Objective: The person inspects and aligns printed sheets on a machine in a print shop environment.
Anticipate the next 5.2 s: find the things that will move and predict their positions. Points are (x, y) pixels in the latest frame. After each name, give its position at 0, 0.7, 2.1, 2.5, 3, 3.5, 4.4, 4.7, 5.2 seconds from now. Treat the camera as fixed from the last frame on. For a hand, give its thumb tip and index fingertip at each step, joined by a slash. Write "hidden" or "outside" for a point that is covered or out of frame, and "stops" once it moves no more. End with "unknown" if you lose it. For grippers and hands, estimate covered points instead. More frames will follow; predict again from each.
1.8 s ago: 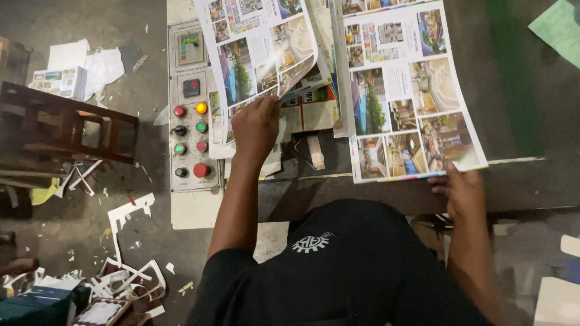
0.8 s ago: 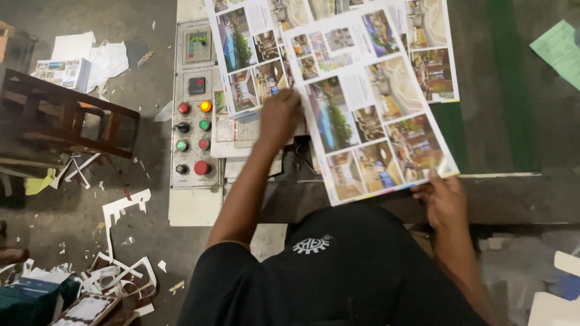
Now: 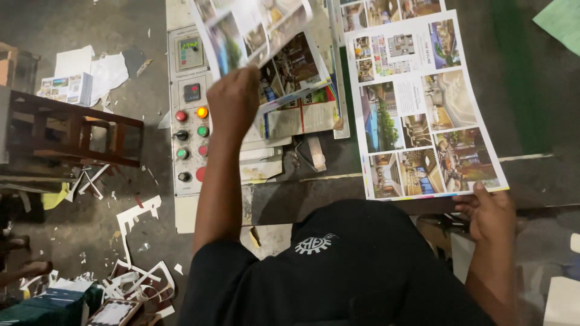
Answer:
printed brochure sheet: (422, 107) outside outside outside outside outside hidden hidden hidden
printed brochure sheet: (254, 27) (232, 62) (420, 115) (408, 94) (394, 54) outside stops
printed brochure sheet: (292, 72) (292, 72) (226, 7) (252, 45) (254, 55) (291, 79) (416, 101) (407, 88) (401, 60)
printed brochure sheet: hidden hidden outside outside outside outside (234, 27) (233, 20) (251, 62)
left hand: (257, 73)/(255, 77) (286, 120)/(289, 114) (244, 70)/(244, 72) (279, 117)/(278, 112) (278, 122)/(276, 117) (338, 144)/(336, 137) (259, 88)/(255, 90) (249, 84)/(248, 85) (276, 128)/(275, 124)
right hand: (478, 184)/(475, 178) (464, 147)/(459, 142) (481, 186)/(478, 182) (462, 167)/(458, 165) (444, 118)/(440, 119) (392, 140)/(386, 130) (470, 179)/(467, 176) (457, 167)/(454, 165) (439, 125)/(434, 126)

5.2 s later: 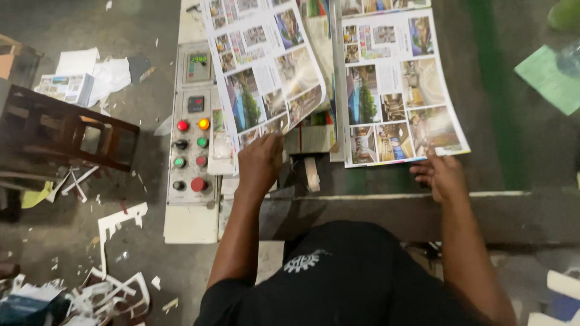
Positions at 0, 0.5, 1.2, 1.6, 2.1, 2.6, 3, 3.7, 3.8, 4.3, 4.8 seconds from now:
printed brochure sheet: (399, 89) (377, 5) (377, 5) (377, 5) (377, 5) (377, 5) hidden hidden hidden hidden hidden
printed brochure sheet: (270, 77) (315, 117) (412, 132) (414, 139) (396, 88) (385, 25) (385, 25) (385, 25) (385, 25) (385, 25) hidden
printed brochure sheet: (237, 11) (237, 11) (237, 11) (247, 35) (260, 72) (272, 121) (374, 120) (408, 132) (403, 120) (386, 63) (386, 63)
printed brochure sheet: hidden hidden hidden (228, 23) (228, 23) (228, 23) (228, 23) (228, 23) (269, 58) (255, 44) (300, 69)
left hand: (281, 142)/(280, 137) (352, 188)/(349, 183) (272, 118)/(263, 114) (253, 98)/(252, 101) (278, 130)/(275, 130) (335, 180)/(336, 176) (306, 141)/(302, 136) (281, 126)/(269, 118) (279, 124)/(267, 118) (259, 100)/(256, 101) (327, 158)/(326, 154)
right hand: (430, 152)/(425, 153) (381, 182)/(373, 176) (463, 202)/(460, 200) (465, 216)/(462, 214) (439, 151)/(437, 152) (394, 178)/(390, 170) (427, 183)/(424, 178) (452, 202)/(452, 197) (446, 193)/(447, 188) (444, 176)/(444, 170) (386, 178)/(381, 168)

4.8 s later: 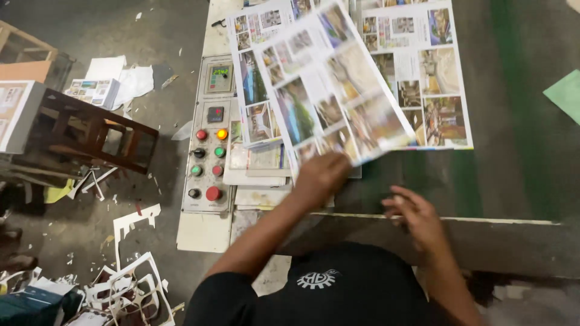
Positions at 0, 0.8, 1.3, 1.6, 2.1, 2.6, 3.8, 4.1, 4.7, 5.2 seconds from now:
printed brochure sheet: (331, 91) (427, 151) (425, 152) (422, 123) (408, 34) (408, 34) (408, 34) (408, 34) hidden hidden
printed brochure sheet: (254, 59) (254, 59) (303, 80) (313, 85) (324, 129) (397, 142) (426, 113) stops
printed brochure sheet: hidden hidden hidden (268, 73) (268, 73) (268, 73) (336, 106) (350, 144) (423, 158) (443, 165)
printed brochure sheet: hidden hidden hidden hidden hidden hidden (278, 88) (278, 88) (278, 88) (309, 82)
left hand: (343, 174)/(344, 169) (301, 144)/(289, 124) (280, 132)/(277, 133) (285, 129)/(281, 132) (335, 197)/(339, 191) (306, 143)/(294, 124) (319, 169)/(319, 165) (361, 215)/(360, 207) (298, 137)/(290, 121) (284, 112)/(285, 112)
right hand: (401, 197)/(397, 186) (468, 232)/(469, 232) (459, 235)/(457, 236) (447, 193)/(447, 189) (396, 202)/(389, 192) (451, 212)/(451, 213) (456, 193)/(450, 191) (418, 214)/(412, 206) (466, 226)/(467, 218) (474, 244)/(474, 236)

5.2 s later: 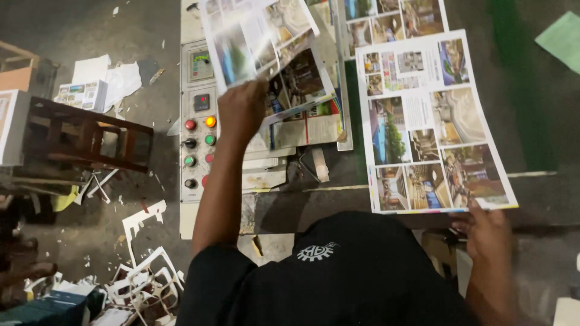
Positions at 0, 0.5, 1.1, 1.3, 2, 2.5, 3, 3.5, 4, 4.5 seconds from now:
printed brochure sheet: (428, 122) (420, 101) outside outside outside outside outside outside hidden hidden
printed brochure sheet: (258, 41) (291, 68) (277, 102) (324, 108) (420, 117) (411, 120) (381, 63) stops
printed brochure sheet: (299, 81) (299, 81) (299, 81) (299, 81) (299, 81) (257, 39) (269, 70) (330, 109) (418, 122) (414, 125)
printed brochure sheet: hidden hidden hidden hidden hidden (215, 22) (215, 22) (215, 22) (215, 22) (256, 50)
left hand: (263, 89)/(264, 89) (294, 132)/(296, 129) (346, 167)/(343, 163) (373, 184)/(367, 177) (278, 111)/(265, 109) (261, 106)/(260, 109) (281, 139)/(279, 145) (354, 190)/(350, 180) (278, 114)/(266, 111) (271, 113)/(267, 116)
right hand: (473, 202)/(473, 194) (458, 170)/(457, 166) (405, 175)/(398, 166) (398, 163)/(394, 163) (476, 188)/(475, 188) (467, 200)/(464, 199) (444, 151)/(449, 141) (402, 166)/(395, 166) (480, 187)/(479, 178) (467, 199)/(467, 191)

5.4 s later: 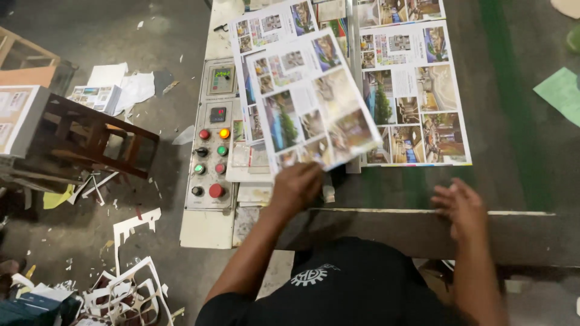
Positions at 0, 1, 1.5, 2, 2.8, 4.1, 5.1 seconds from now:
printed brochure sheet: (313, 101) (433, 157) (424, 152) (415, 108) (416, 48) hidden hidden
printed brochure sheet: (267, 32) (267, 32) (291, 74) (286, 68) (371, 130) (421, 117) (422, 49)
printed brochure sheet: hidden hidden hidden hidden (273, 70) (283, 85) (401, 134)
left hand: (320, 177)/(320, 168) (295, 137)/(282, 129) (283, 125)/(283, 129) (277, 130)/(280, 130) (320, 155)/(321, 162) (282, 143)/(284, 141) (304, 158)/(299, 140)
right hand: (454, 187)/(453, 179) (486, 235)/(483, 237) (464, 232)/(460, 232) (455, 183)/(453, 178) (422, 190)/(422, 182) (451, 174)/(450, 174) (454, 207)/(453, 201)

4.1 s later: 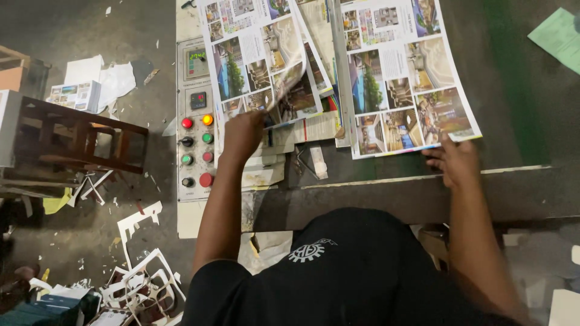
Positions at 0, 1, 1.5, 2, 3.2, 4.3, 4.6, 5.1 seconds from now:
printed brochure sheet: (403, 77) outside outside outside hidden hidden hidden hidden
printed brochure sheet: (254, 59) (383, 99) (422, 117) (410, 87) outside outside outside hidden
printed brochure sheet: (299, 101) (299, 101) (258, 56) (267, 70) (422, 121) (402, 84) (390, 6) (390, 6)
printed brochure sheet: hidden hidden (296, 105) (296, 105) (252, 49) (257, 74) (300, 102) (364, 105)
left hand: (264, 122)/(267, 120) (290, 136)/(282, 117) (269, 119)/(267, 121) (282, 136)/(281, 131) (266, 115)/(265, 117) (278, 135)/(278, 126) (338, 170)/(337, 162) (291, 120)/(286, 111)
right hand: (443, 134)/(443, 133) (447, 167)/(447, 161) (483, 198)/(482, 191) (458, 160)/(455, 162) (490, 188)/(488, 181) (465, 153)/(465, 151) (405, 176)/(401, 167) (435, 171)/(431, 166)

